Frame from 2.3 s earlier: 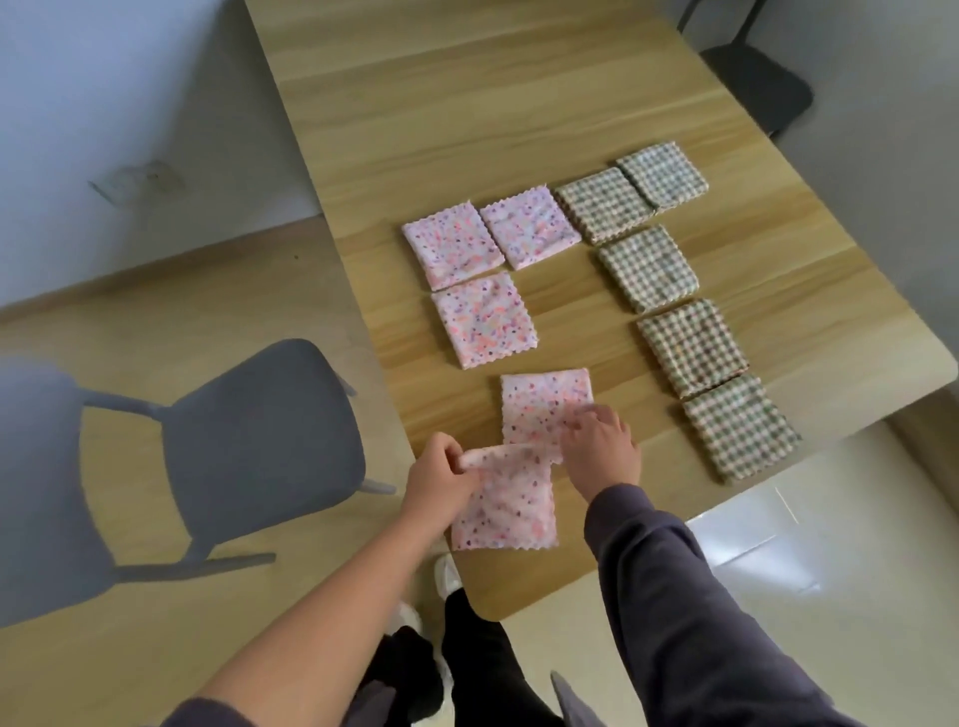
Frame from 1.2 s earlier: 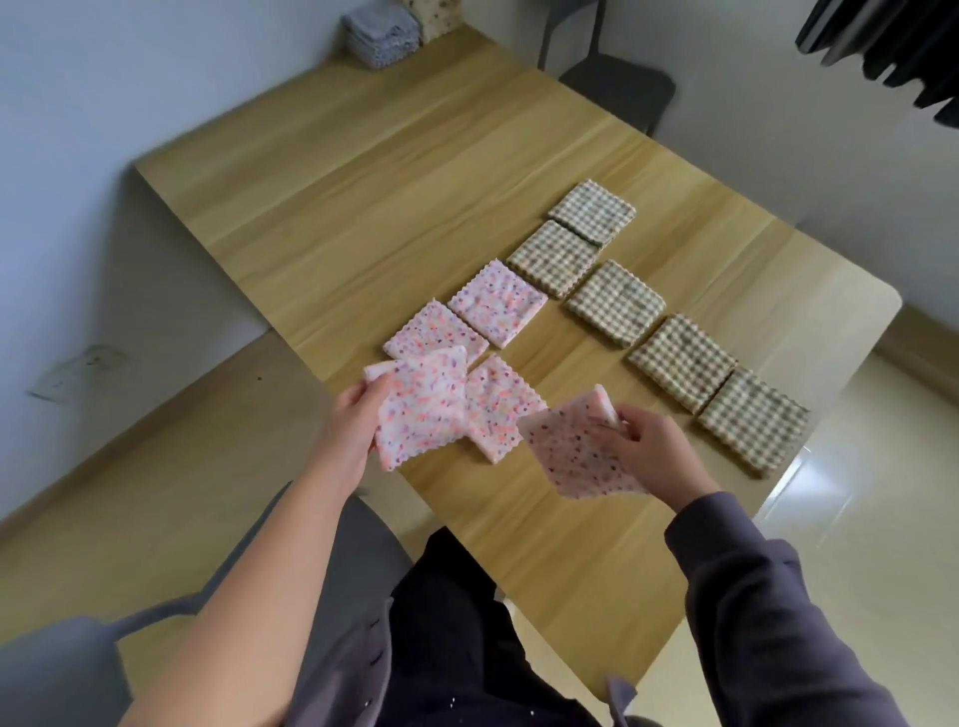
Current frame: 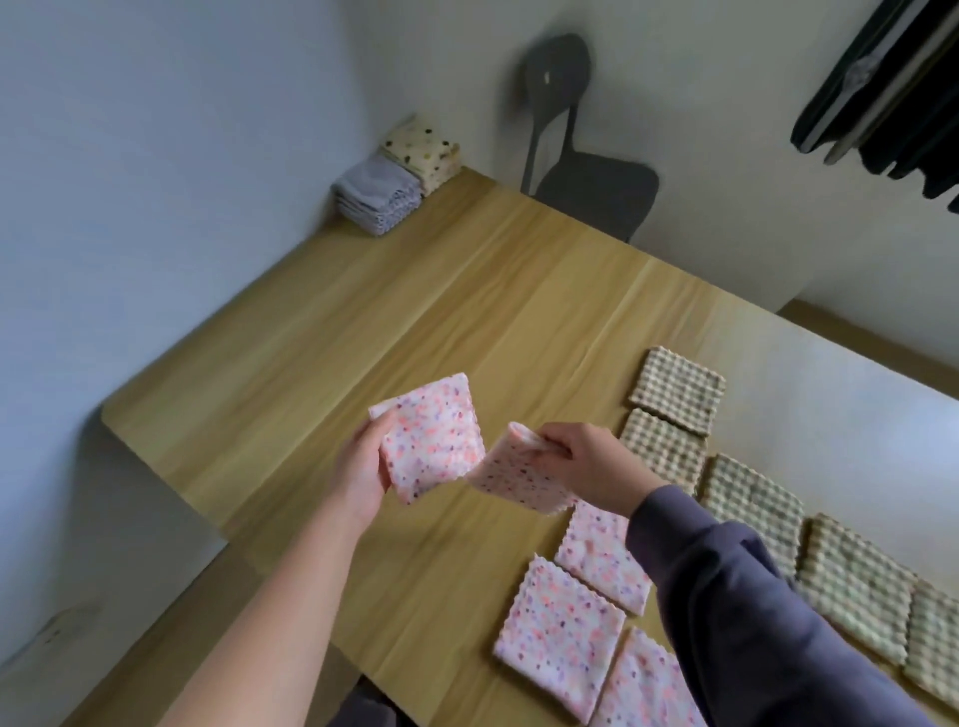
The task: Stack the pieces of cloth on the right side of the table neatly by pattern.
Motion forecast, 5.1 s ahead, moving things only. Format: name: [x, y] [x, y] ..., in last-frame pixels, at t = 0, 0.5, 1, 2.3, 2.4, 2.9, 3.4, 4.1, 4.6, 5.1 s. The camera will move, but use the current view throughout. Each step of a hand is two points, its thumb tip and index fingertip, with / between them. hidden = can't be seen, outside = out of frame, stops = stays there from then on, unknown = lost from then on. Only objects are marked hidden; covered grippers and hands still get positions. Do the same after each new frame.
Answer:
pink dotted cloth: [430, 435] [316, 302] [323, 239] hidden hidden hidden hidden hidden hidden hidden
pink dotted cloth: [521, 471] [352, 353] [341, 295] [323, 241] [318, 242] [317, 241] [319, 244] [324, 236] stops
left hand: [400, 409]/[411, 407] [284, 290]/[306, 294] [295, 235]/[305, 242] [295, 245]/[303, 246] [288, 245]/[292, 248] [281, 253]/[279, 247] [287, 245]/[290, 251] [283, 264]/[289, 259] [399, 396]/[410, 395] [527, 596]/[514, 571]
right hand: [544, 454]/[553, 462] [370, 340]/[365, 343] [353, 270]/[351, 280] [345, 223]/[350, 225] [342, 222]/[346, 220] [344, 230]/[350, 229] [342, 235]/[351, 234] [333, 242]/[324, 228] [460, 459]/[457, 430] [627, 668]/[636, 639]

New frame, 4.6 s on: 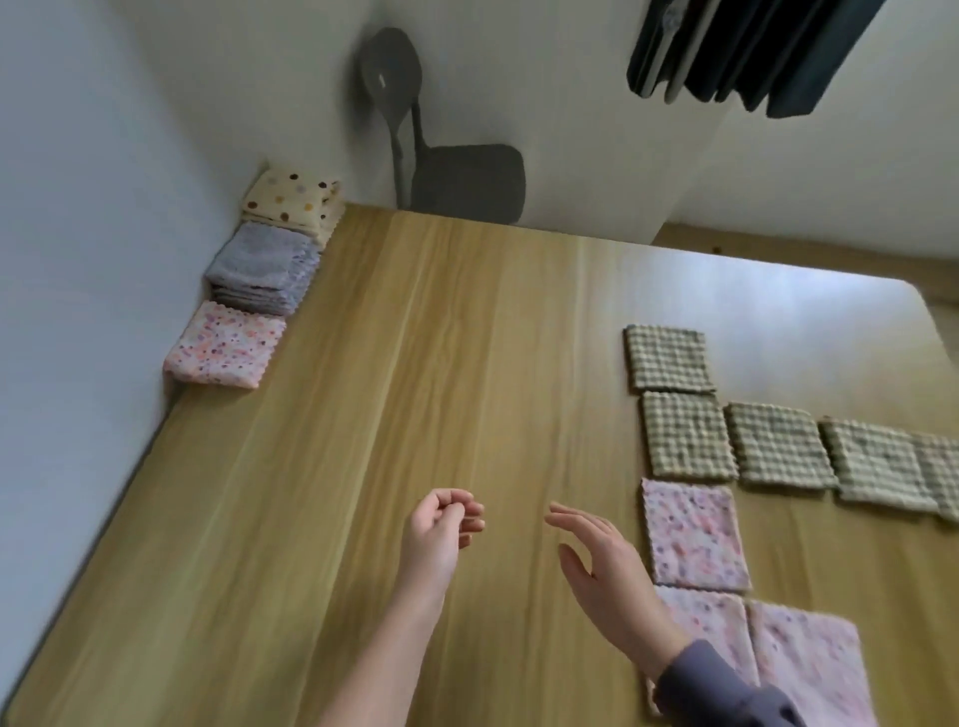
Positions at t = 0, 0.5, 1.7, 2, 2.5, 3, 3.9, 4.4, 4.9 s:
pink dotted cloth: [707, 637] [707, 637] [636, 643] [636, 646] [460, 587] hidden hidden hidden hidden
pink dotted cloth: [812, 666] [812, 666] [820, 702] [810, 685] [562, 622] [253, 524] [182, 439] [246, 360] [249, 349]
left hand: [455, 514]/[472, 507] [691, 657]/[661, 635] [648, 690]/[590, 692] [640, 681]/[622, 676] [466, 594]/[465, 585] [143, 516]/[183, 506] [96, 416]/[128, 400] [182, 359]/[192, 353] [185, 347]/[201, 355]
right hand: [559, 550]/[538, 520] [815, 674]/[799, 636] [852, 703]/[848, 697] [849, 680]/[838, 671] [587, 620]/[565, 610] [214, 496]/[219, 507] [141, 405]/[202, 381] [254, 336]/[258, 331] [256, 318]/[279, 309]

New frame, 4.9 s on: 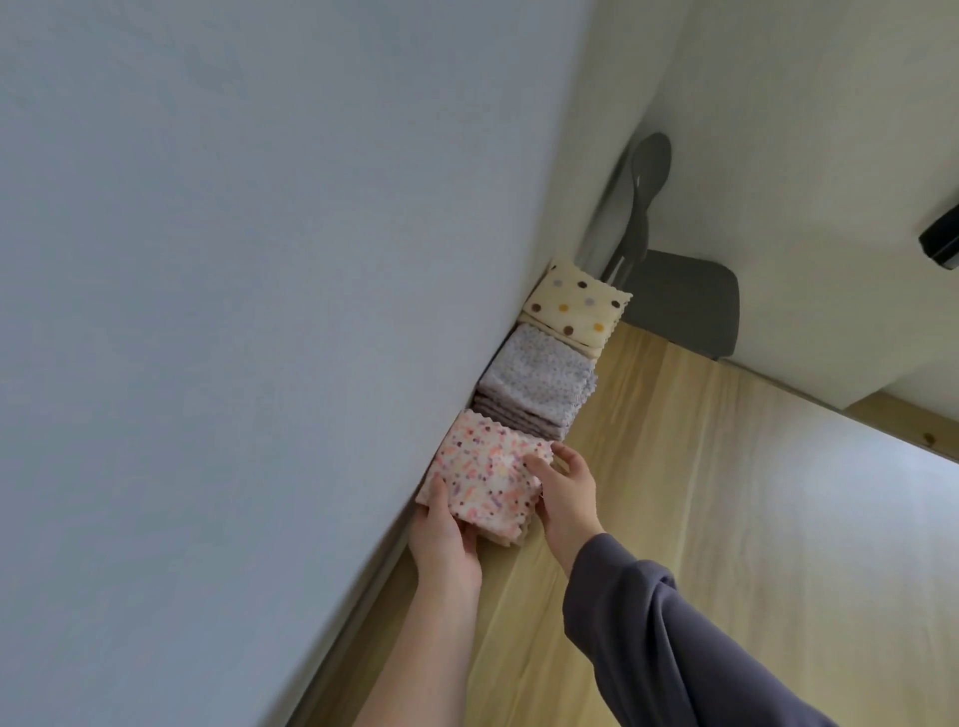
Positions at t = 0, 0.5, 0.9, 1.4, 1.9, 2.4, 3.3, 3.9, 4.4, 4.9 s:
pink dotted cloth: outside outside outside outside outside outside outside outside [519, 590] [501, 473]
brown checkered cloth: outside outside outside outside outside outside outside outside outside [619, 725]
left hand: [446, 473]/[446, 476] [437, 501]/[446, 482] [425, 534]/[433, 513] outside outside outside outside outside [495, 564]/[490, 544] [477, 469]/[483, 463]
right hand: [523, 453]/[544, 444] [481, 480]/[482, 434] [505, 500]/[507, 446] outside/[767, 698] outside outside outside outside [671, 707]/[692, 713] [607, 657]/[622, 668]

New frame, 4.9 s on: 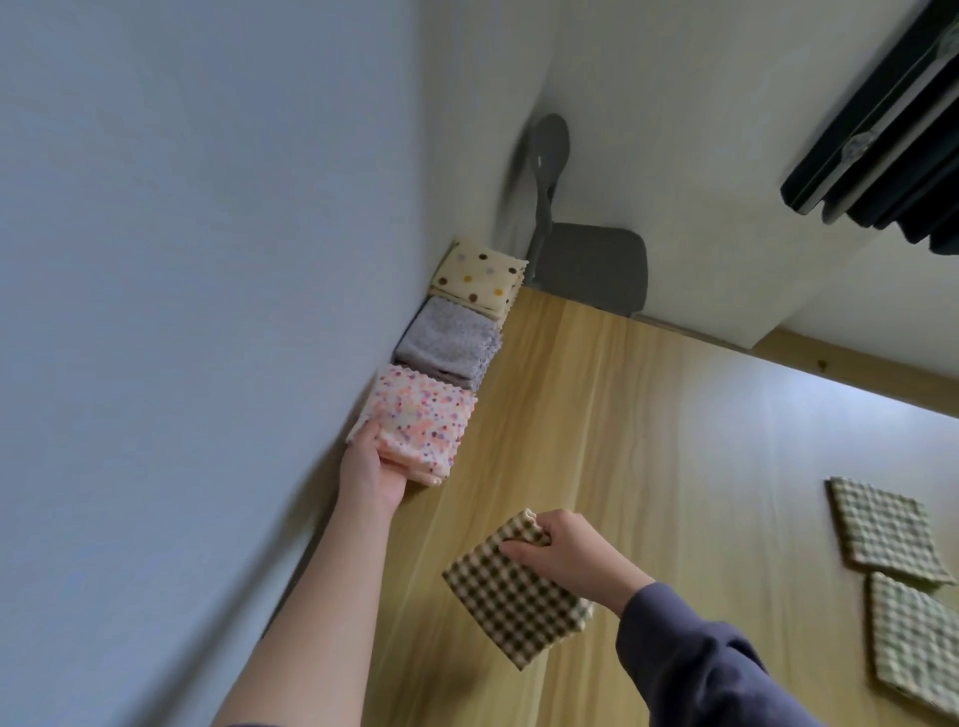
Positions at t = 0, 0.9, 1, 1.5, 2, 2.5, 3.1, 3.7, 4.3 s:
brown checkered cloth: [517, 589] [457, 577] [436, 567] [374, 531] [385, 528] stops
left hand: [393, 416]/[399, 413] [425, 551]/[421, 540] [400, 552]/[395, 544] [324, 589]/[301, 558] [376, 440]/[388, 430] [365, 424]/[388, 416] [332, 456]/[359, 452] [538, 579]/[561, 577] [938, 698]/[931, 680]
right hand: [502, 540]/[518, 549] [454, 532]/[461, 536] [452, 558]/[457, 553] [425, 499]/[428, 495] [437, 429]/[446, 391] [397, 433]/[399, 395] [394, 441]/[396, 396] [625, 592]/[627, 532] outside

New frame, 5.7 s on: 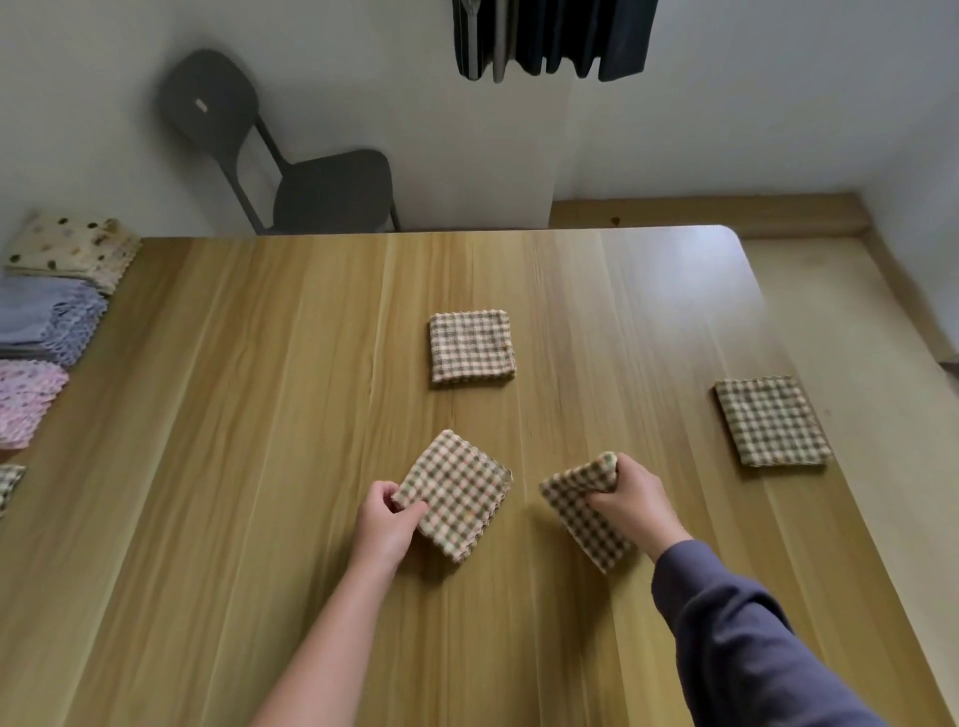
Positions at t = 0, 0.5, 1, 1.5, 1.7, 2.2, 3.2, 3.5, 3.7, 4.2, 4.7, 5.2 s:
brown checkered cloth: [453, 493] [329, 522] hidden hidden hidden hidden hidden hidden hidden hidden hidden hidden
brown checkered cloth: [590, 511] [396, 532] outside outside outside outside outside stops
brown checkered cloth: [472, 346] [472, 346] [472, 346] [472, 346] [472, 346] [472, 346] [472, 346] [472, 346] [472, 346] [472, 346] [472, 346] [475, 392]
brown checkered cloth: [772, 421] [772, 421] [772, 421] [772, 421] [772, 421] [772, 421] [772, 421] [772, 421] [772, 421] [772, 421] [772, 421] [681, 472]
left hand: [422, 508]/[410, 497] [303, 509]/[314, 500] outside/[1, 546] outside outside outside outside outside outside [236, 487]/[252, 471] [460, 395]/[456, 356] [472, 388]/[468, 387]
right hand: [590, 491]/[592, 475] [393, 507]/[389, 495] outside/[1, 548] outside outside outside outside outside outside [357, 469]/[365, 422] [666, 430]/[686, 395] [683, 415]/[686, 403]

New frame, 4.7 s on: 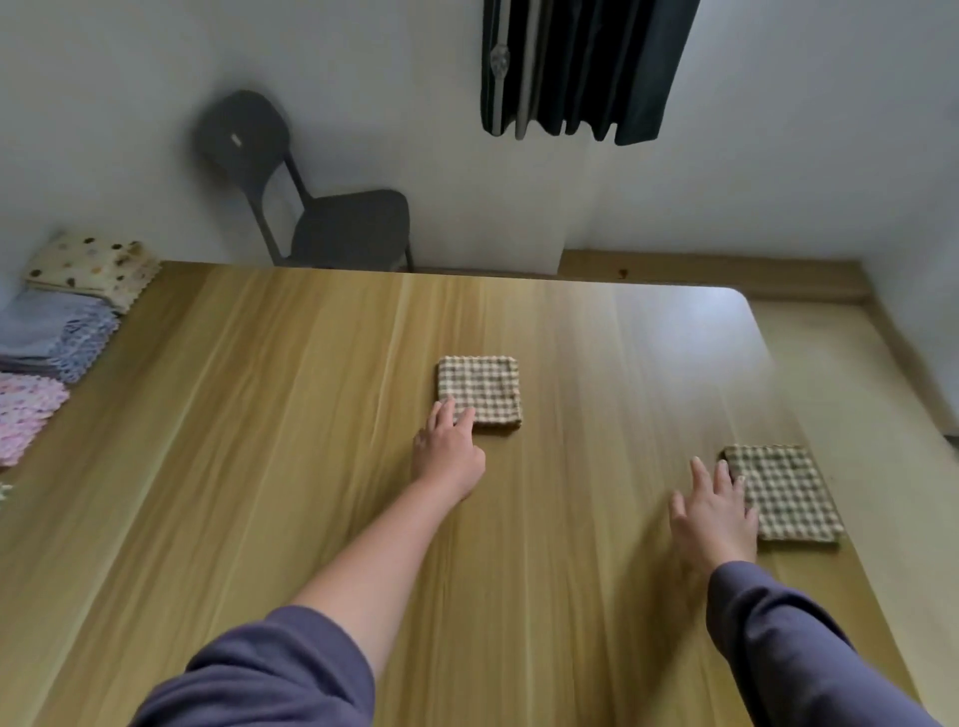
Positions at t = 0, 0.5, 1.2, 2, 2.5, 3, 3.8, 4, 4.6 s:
brown checkered cloth: [479, 391] [481, 438] [469, 463] hidden hidden hidden hidden hidden hidden
brown checkered cloth: [784, 493] [688, 538] [661, 580] [119, 616] outside outside outside outside outside
left hand: [468, 442]/[466, 401] [481, 435]/[476, 434] [453, 488]/[447, 484] outside/[9, 607] outside outside outside outside outside
right hand: [677, 494]/[698, 459] [695, 480]/[697, 467] [642, 541]/[656, 533] [72, 578]/[85, 574] outside outside outside outside [40, 273]/[52, 250]

